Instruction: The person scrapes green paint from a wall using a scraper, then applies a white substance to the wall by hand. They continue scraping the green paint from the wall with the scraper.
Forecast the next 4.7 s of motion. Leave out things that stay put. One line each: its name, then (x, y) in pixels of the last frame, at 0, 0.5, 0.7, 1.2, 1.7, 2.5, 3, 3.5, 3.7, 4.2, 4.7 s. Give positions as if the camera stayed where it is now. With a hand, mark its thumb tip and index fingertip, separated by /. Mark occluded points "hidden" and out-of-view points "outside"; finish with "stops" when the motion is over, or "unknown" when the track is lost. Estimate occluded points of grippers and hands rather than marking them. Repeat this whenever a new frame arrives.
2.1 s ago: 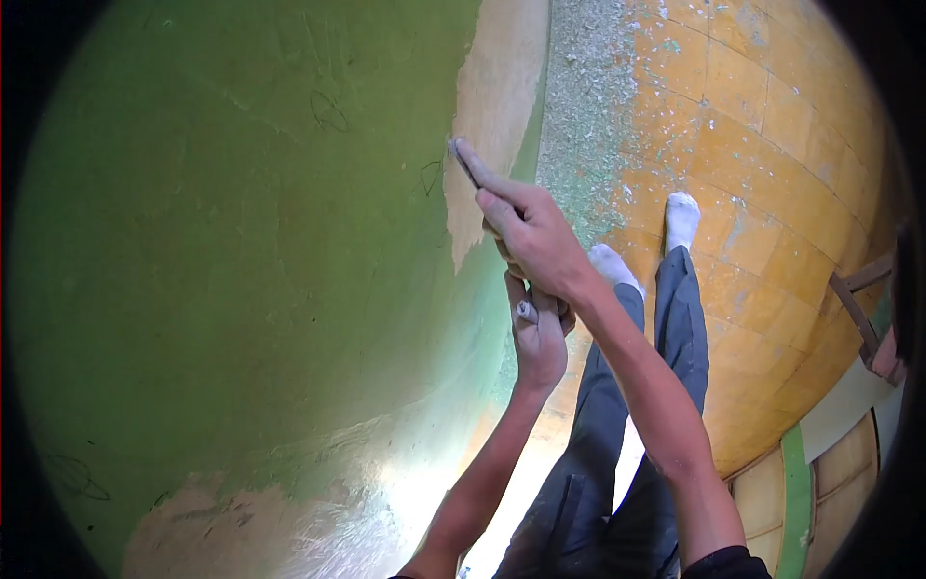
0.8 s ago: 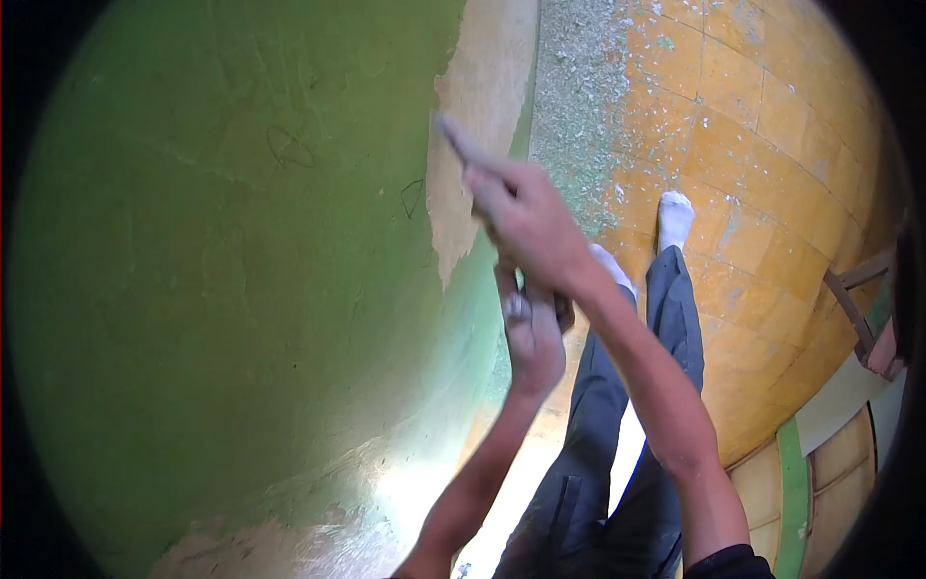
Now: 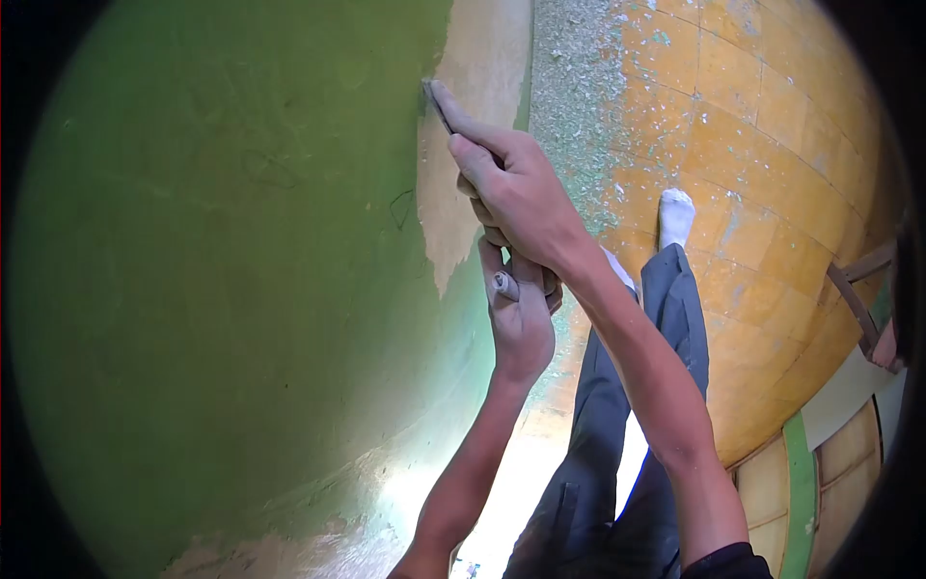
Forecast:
metal paint scraper with dark handle: (480, 156) (490, 219) (489, 169) (491, 198) (491, 155) (502, 124) (500, 108) (505, 52) (501, 45) (508, 81) (526, 61)
cigarette: (505, 285) (519, 329) (515, 291) (522, 309) (519, 286) (538, 248) (546, 240) (549, 173) (542, 170) (552, 204) (558, 148)
left hand: (529, 260)/(524, 252) (544, 283)/(539, 276) (538, 265)/(534, 262) (537, 266)/(532, 260) (537, 247)/(538, 249) (553, 203)/(548, 200) (564, 181)/(561, 189) (568, 146)/(556, 142) (566, 131)/(553, 129) (569, 148)/(560, 149) (583, 131)/(582, 144)
right hand: (462, 153)/(439, 102) (469, 191)/(444, 134) (470, 165)/(444, 109) (468, 157)/(444, 103) (468, 126)/(447, 81) (479, 108)/(454, 70) (476, 77)/(454, 44) (483, 47)/(461, 18) (481, 40)/(456, 13) (478, 50)/(454, 22) (491, 40)/(466, 22)

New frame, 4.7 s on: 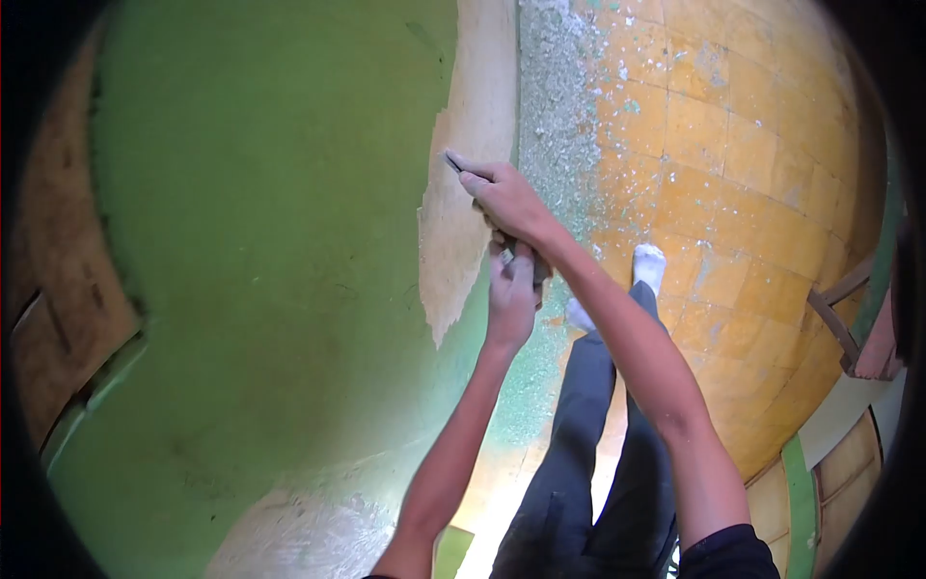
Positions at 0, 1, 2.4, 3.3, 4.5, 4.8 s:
metal paint scraper with dark handle: (488, 195) (481, 194) (483, 120) (485, 86) (483, 97) (489, 98)
cigarette: (506, 258) (498, 274) (499, 196) (500, 143) (512, 169) (520, 163)
left hand: (521, 247)/(524, 252) (496, 245)/(525, 252) (503, 178)/(522, 184) (508, 137)/(517, 146) (514, 131)/(519, 138) (514, 121)/(525, 133)
right hand: (465, 180)/(450, 158) (471, 186)/(452, 137) (480, 133)/(460, 91) (482, 105)/(463, 68) (477, 88)/(459, 45) (479, 86)/(461, 40)

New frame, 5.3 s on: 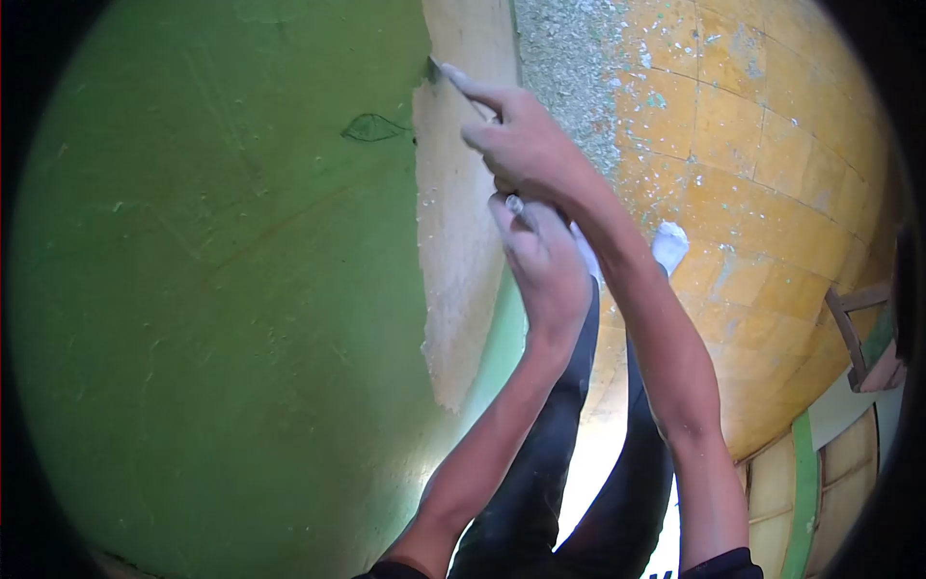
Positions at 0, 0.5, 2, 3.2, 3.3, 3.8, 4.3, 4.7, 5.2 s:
metal paint scraper with dark handle: (489, 123) (494, 186) (713, 310) hidden hidden hidden hidden hidden hidden
cigarette: (517, 207) (523, 278) (484, 410) (673, 500) (688, 478) hidden hidden hidden hidden
left hand: (528, 207)/(549, 233) (530, 244)/(545, 246) (496, 399)/(497, 397) (675, 510)/(663, 497) (693, 487)/(679, 473) unknown
right hand: (483, 157)/(454, 91) (485, 174)/(452, 107) (700, 320)/(708, 281) unknown

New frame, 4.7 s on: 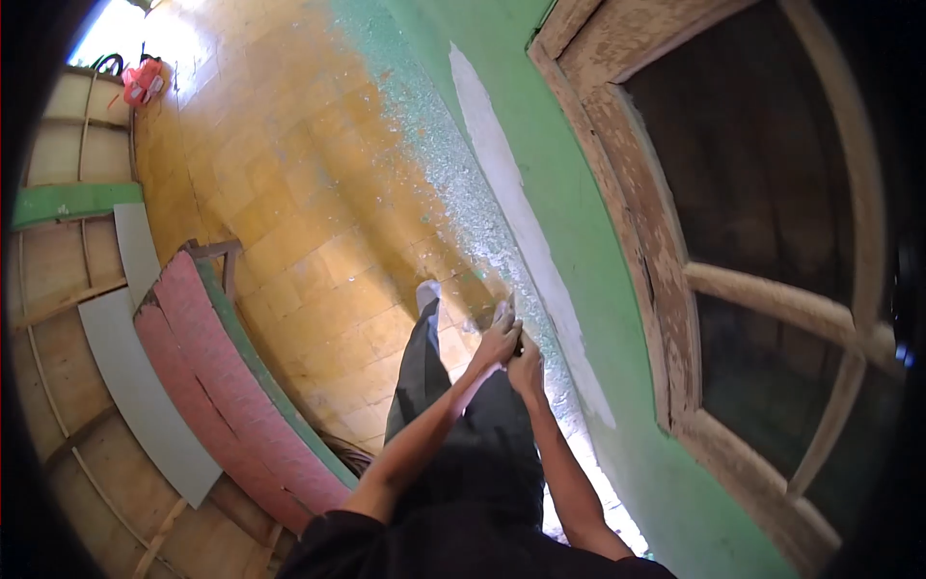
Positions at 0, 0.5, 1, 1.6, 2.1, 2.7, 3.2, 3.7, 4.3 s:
metal paint scraper with dark handle: (512, 327) (510, 327) (541, 273) (532, 238) (541, 273) (542, 274) (544, 273) (545, 274) (549, 279)
cigarette: (532, 301) (538, 282) (542, 269) (532, 235) (542, 272) (546, 272) stops
left hand: (517, 322)/(508, 304) (513, 319)/(502, 309) (547, 273)/(538, 248) (536, 248)/(534, 244) (548, 272)/(545, 254) (547, 271)/(543, 251) (551, 272)/(547, 251) stops
right hand: (507, 346)/(514, 326) (522, 359)/(520, 338) (542, 356)/(541, 343) (556, 356)/(552, 346) (555, 359)/(552, 351) (556, 359)/(552, 349) (557, 361)/(553, 351) (556, 367)/(554, 365) (560, 367)/(557, 363)

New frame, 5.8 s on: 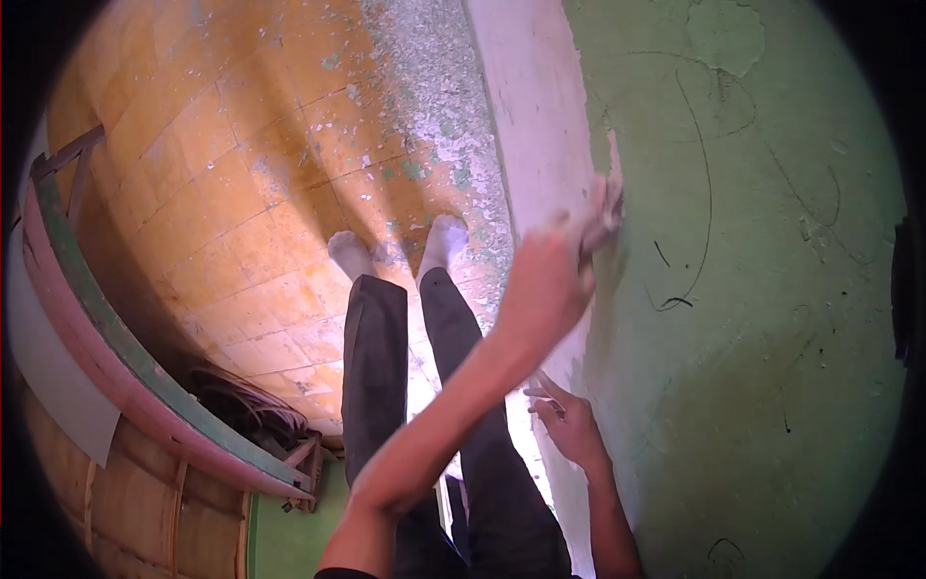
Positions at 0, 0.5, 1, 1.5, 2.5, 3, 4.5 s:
metal paint scraper with dark handle: (584, 249) (581, 215) (558, 70) (549, 234) (568, 251) (572, 270) (559, 169)
cigarette: (599, 232) (602, 198) (576, 39) (563, 215) (584, 235) (591, 259) (577, 151)
left hand: (582, 229)/(588, 201) (584, 170)/(586, 136) (554, 79)/(565, 51) (560, 221)/(556, 177) (565, 254)/(582, 229) (569, 263)/(587, 228) (560, 159)/(587, 117)

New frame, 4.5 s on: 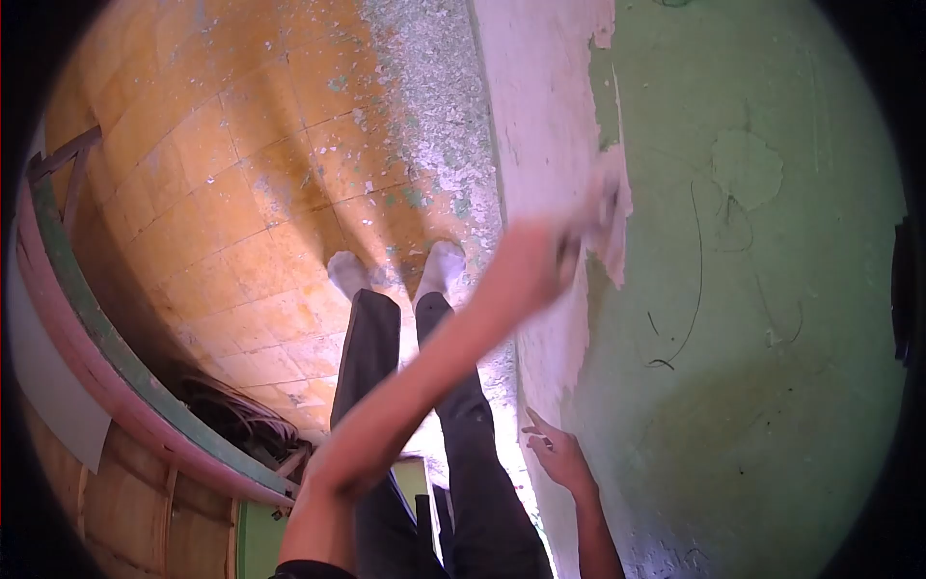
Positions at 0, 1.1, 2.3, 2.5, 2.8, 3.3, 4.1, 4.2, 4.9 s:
metal paint scraper with dark handle: (572, 243) (591, 187) (566, 179) (524, 300) (507, 346) (446, 240) (540, 149) (544, 152) (563, 156)
cigarette: (589, 227) (604, 173) (590, 164) (538, 287) (522, 342) (587, 366) (570, 367) (564, 369) (563, 377)
left hand: (573, 234)/(600, 195) (586, 172)/(591, 154) (554, 185)/(569, 130) (517, 306)/(531, 237) (499, 363)/(509, 293) (468, 247)/(462, 176) (548, 169)/(574, 96) (556, 178)/(582, 103) (570, 149)/(580, 74)
right hand: (533, 440)/(532, 410) (554, 421)/(553, 384) (558, 366)/(559, 326) (538, 325)/(556, 281) (514, 355)/(524, 332) (584, 369)/(579, 341) (572, 382)/(568, 343) (568, 382)/(565, 345) (561, 389)/(560, 351)

